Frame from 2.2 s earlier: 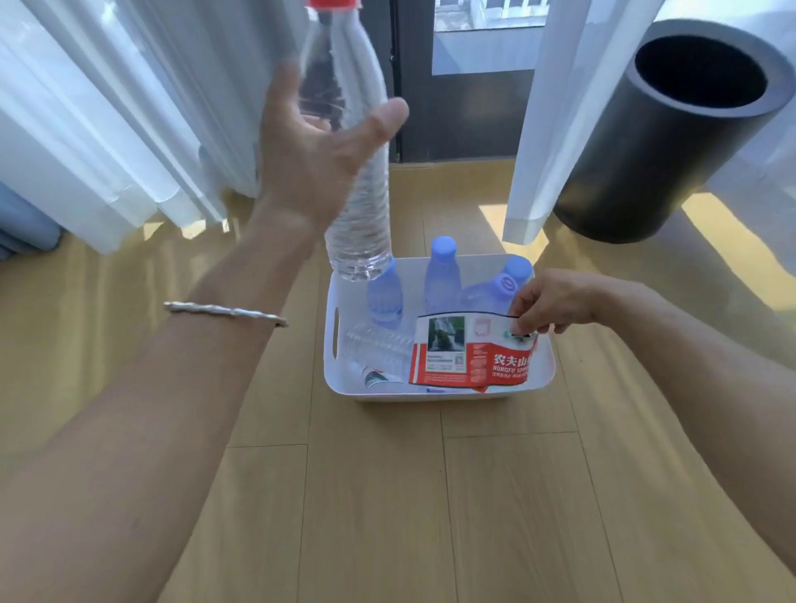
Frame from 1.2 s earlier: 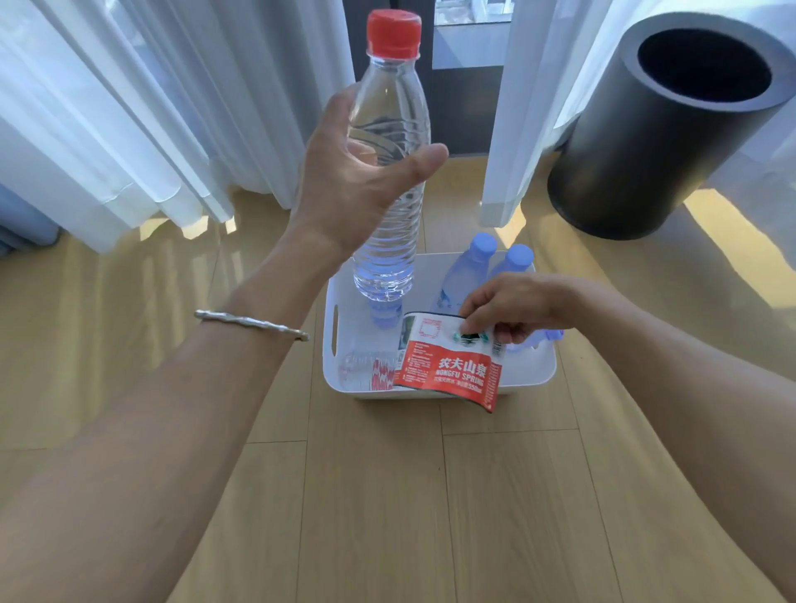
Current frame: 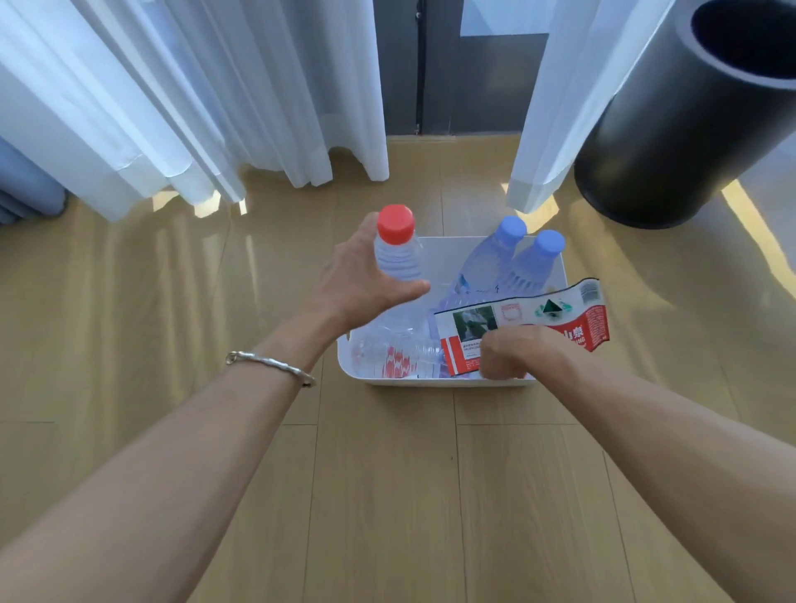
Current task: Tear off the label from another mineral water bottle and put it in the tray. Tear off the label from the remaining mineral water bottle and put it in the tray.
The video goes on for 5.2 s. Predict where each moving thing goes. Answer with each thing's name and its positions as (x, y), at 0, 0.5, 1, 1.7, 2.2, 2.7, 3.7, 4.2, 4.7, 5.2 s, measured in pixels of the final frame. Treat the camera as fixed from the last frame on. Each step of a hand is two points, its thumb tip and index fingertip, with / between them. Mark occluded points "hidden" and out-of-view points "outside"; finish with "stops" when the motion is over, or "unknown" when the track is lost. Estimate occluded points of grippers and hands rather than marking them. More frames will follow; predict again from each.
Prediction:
clear bottle with red cap: (398, 274) (396, 276) (383, 279) (380, 278) (372, 304) (371, 312) hidden hidden hidden (371, 297)
clear bottle with red cap: (410, 361) (406, 358) (403, 356) (418, 350) (413, 334) (419, 335) (433, 326) (425, 321) (428, 319) (424, 326)
red and white bottle label: (522, 322) (511, 333) (501, 342) (373, 333) (345, 383) (345, 383) (375, 351) (337, 321) stops
red and white bottle label: (398, 363) (398, 363) (398, 363) (429, 367) (428, 360) stops
small bottle with blue cap: (420, 289) (420, 289) (420, 289) (420, 289) (420, 289) (420, 289) (420, 289) (442, 249) (425, 239) (435, 190)
ribbed bottle with purple cap: (458, 306) (483, 309) (506, 311) (513, 346) (513, 346) (512, 325) (499, 340) stops
left hand: (432, 285)/(406, 236) (421, 290)/(399, 239) (414, 289)/(392, 249) (387, 287)/(390, 276) (395, 320)/(383, 287) (395, 318)/(396, 258) (445, 343)/(448, 298) (460, 349)/(446, 290) (462, 348)/(445, 290) (422, 206)/(392, 167)

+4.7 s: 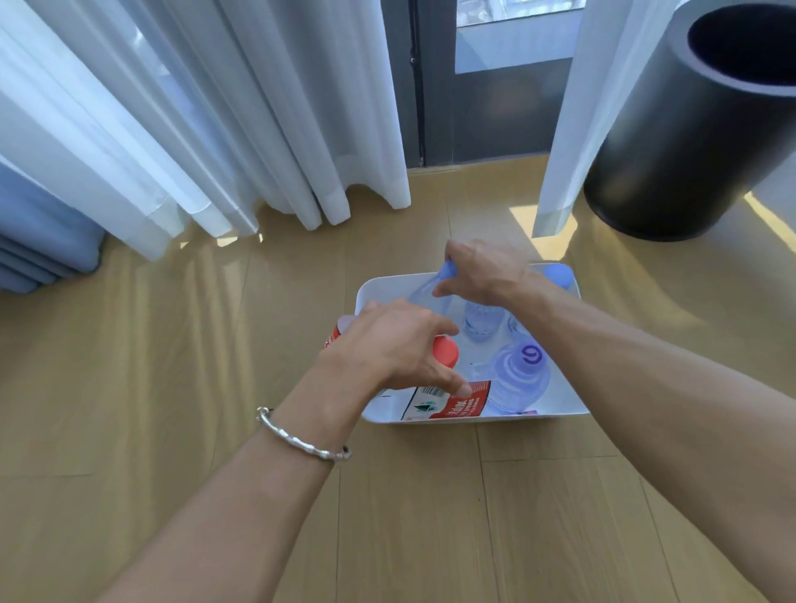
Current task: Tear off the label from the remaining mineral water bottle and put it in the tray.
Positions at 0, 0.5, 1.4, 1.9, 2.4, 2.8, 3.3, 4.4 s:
small bottle with blue cap: (432, 290) (434, 255) (347, 173) (336, 170) (336, 186) (331, 191) (329, 189) (308, 174)
clear and blue plastic label: hidden (427, 290) (389, 232) (391, 241) (385, 254) (381, 256) (382, 242) (384, 217)
left hand: (479, 393)/(458, 329) (428, 251)/(396, 213) (298, 118)/(369, 139) (375, 119)/(354, 135) (379, 131)/(344, 143) (365, 135)/(338, 150) (367, 146)/(329, 156) (317, 132)/(294, 136)
right hand: (432, 285)/(454, 258) (417, 214)/(425, 193) (395, 181)/(368, 243) (392, 187)/(379, 218) (384, 207)/(368, 228) (396, 207)/(371, 225) (388, 213)/(388, 212) (378, 220)/(364, 219)

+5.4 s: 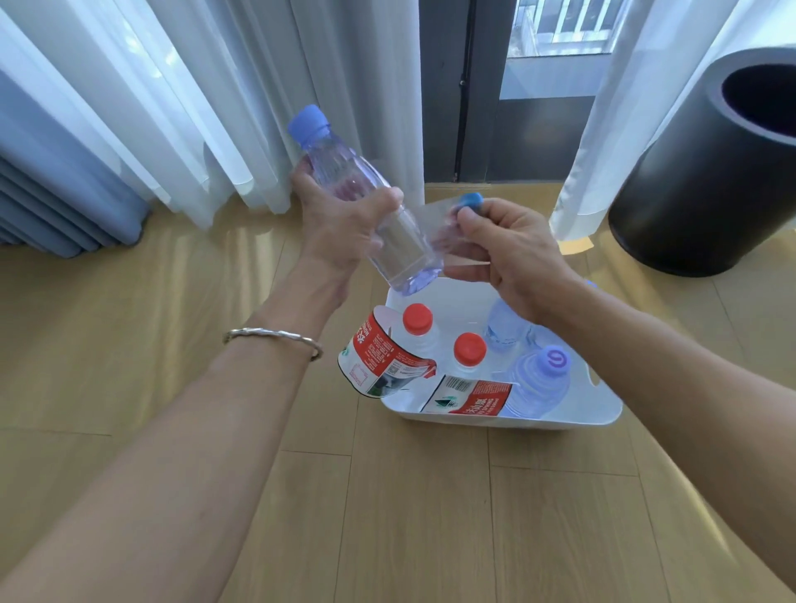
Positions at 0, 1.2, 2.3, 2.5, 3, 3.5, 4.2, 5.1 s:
small bottle with blue cap: (368, 203) (354, 201) (291, 178) (322, 209) (332, 201) (371, 179) (440, 299) (449, 317)
clear and blue plastic label: (448, 219) (418, 232) (435, 228) (428, 255) (432, 289) (435, 282) stops
left hand: (397, 194)/(334, 155) (383, 184)/(308, 133) (303, 168)/(288, 139) (334, 201)/(325, 154) (341, 196)/(333, 146) (402, 188)/(350, 102) (383, 288)/(385, 279) (370, 317)/(368, 348)
right hand: (458, 213)/(447, 218) (388, 248)/(396, 229) (444, 228)/(431, 234) (440, 253)/(435, 264) (431, 300)/(418, 270) (426, 166)/(413, 182) (429, 297)/(447, 274) (435, 312)/(431, 287)

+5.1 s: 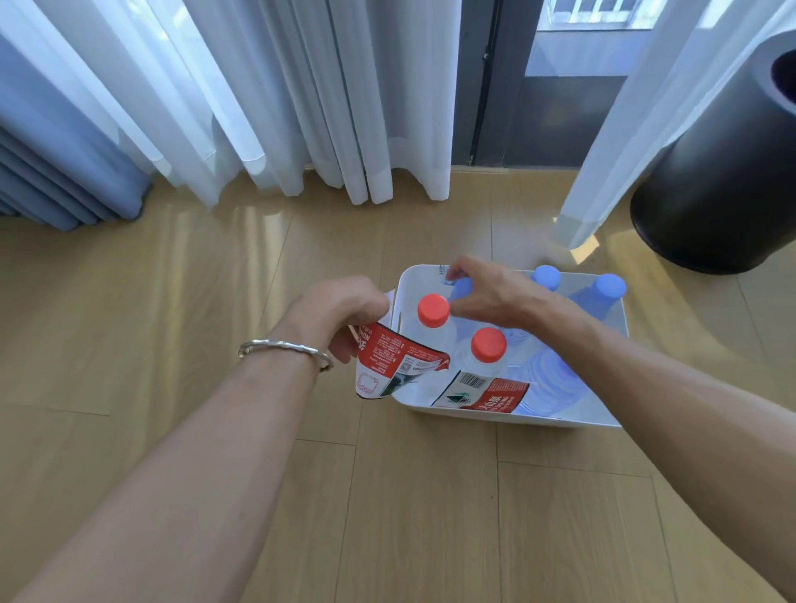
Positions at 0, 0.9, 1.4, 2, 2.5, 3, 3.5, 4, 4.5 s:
clear bottle with red cap: (432, 332) (441, 320) (438, 317) (429, 318) (453, 344) stops
clear bottle with red cap: (483, 363) (483, 363) (483, 363) (483, 363) (507, 354) (522, 335) (508, 339) (502, 341) (501, 337)
red and white bottle label: (393, 358) (397, 349) (416, 385) hidden hidden hidden hidden hidden hidden
red and white bottle label: (483, 393) (483, 393) (483, 393) (483, 393) (508, 388) (508, 355) (522, 395) (478, 382) (482, 395)
left hand: (383, 306)/(379, 337) (361, 315)/(372, 341) (434, 371)/(428, 380) (443, 369)/(438, 362) (449, 361)/(449, 376) (500, 385)/(471, 386) (491, 412)/(478, 414) (439, 391)/(446, 384) (454, 401)/(444, 400)
right hand: (450, 302)/(446, 276) (428, 303)/(430, 288) (417, 301)/(424, 286) (426, 294)/(462, 288) (500, 344)/(492, 338) (513, 300)/(522, 308) (503, 294)/(515, 306) (491, 308)/(503, 318) (491, 292)/(513, 310)

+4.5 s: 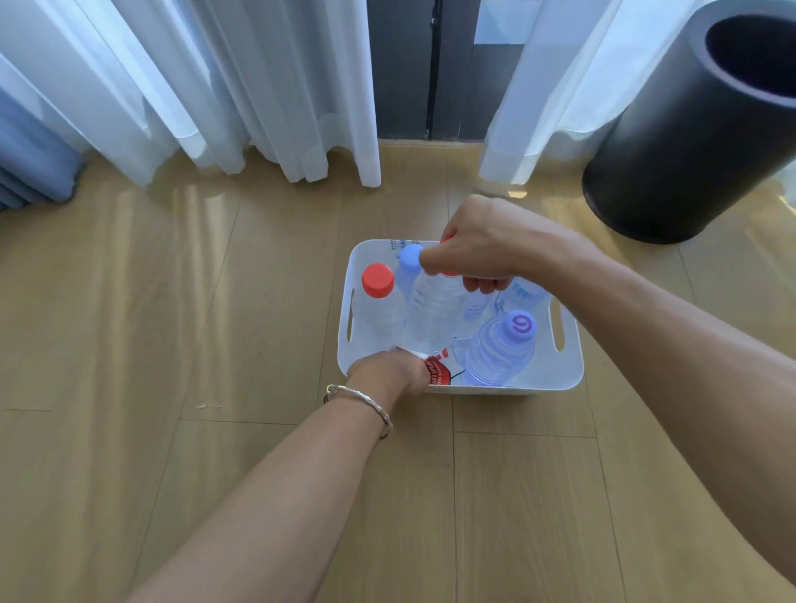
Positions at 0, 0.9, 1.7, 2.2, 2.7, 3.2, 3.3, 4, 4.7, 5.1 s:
clear bottle with red cap: (437, 305) (445, 308) (443, 329) stops
red and white bottle label: (435, 368) (420, 366) (431, 377) (417, 370) stops
small bottle with blue cap: (476, 306) hidden hidden (477, 289) (478, 225) (441, 170) (438, 194) (341, 134) (340, 142) (341, 135)
clear and blue plastic label: hidden hidden hidden hidden (465, 256) (421, 234) (425, 252) (379, 183) (381, 196) (392, 176)
left hand: (408, 374)/(399, 375) (390, 360)/(388, 361) (430, 360)/(412, 365) (430, 209)/(425, 198) (422, 194)/(427, 190) (490, 101)/(490, 141) (493, 137)/(487, 152) (361, 68)/(337, 100) (354, 76)/(328, 112) (317, 62)/(325, 87)
right hand: (430, 261)/(453, 279) (442, 262)/(465, 279) (412, 277)/(456, 298) (468, 234)/(470, 221) (499, 156)/(482, 152) outside (489, 9)/(462, 27) (375, 152)/(378, 142) (397, 149)/(399, 171) (414, 143)/(406, 170)

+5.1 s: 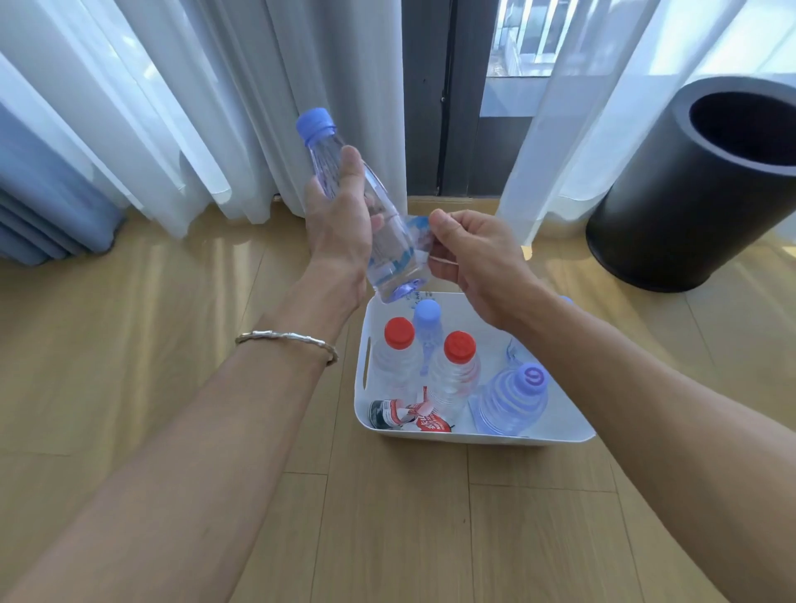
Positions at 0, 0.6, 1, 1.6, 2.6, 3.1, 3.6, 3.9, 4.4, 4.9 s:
small bottle with blue cap: (366, 208) (355, 202) (362, 204) (378, 233) (362, 236) (332, 267) (371, 257) (382, 255) (467, 224) (494, 273)
clear and blue plastic label: (410, 241) (405, 226) (420, 220) (406, 208) (501, 246) (453, 274) (457, 307) (451, 306) (454, 298) (458, 287)
left hand: (347, 149)/(352, 166) (332, 150)/(339, 169) (318, 146)/(373, 177) (397, 173)/(380, 202) (370, 209)/(364, 214) (342, 238)/(338, 240) (382, 230)/(378, 229) (400, 231)/(391, 228) (512, 211)/(472, 170) (470, 265)/(453, 220)
right hand: (430, 213)/(423, 236) (402, 209)/(378, 224) (438, 200)/(408, 221) (401, 189)/(409, 225) (511, 223)/(493, 233) (447, 265)/(457, 282) (449, 319)/(447, 299) (452, 330)/(447, 287) (493, 187)/(465, 222) (466, 254)/(496, 236)

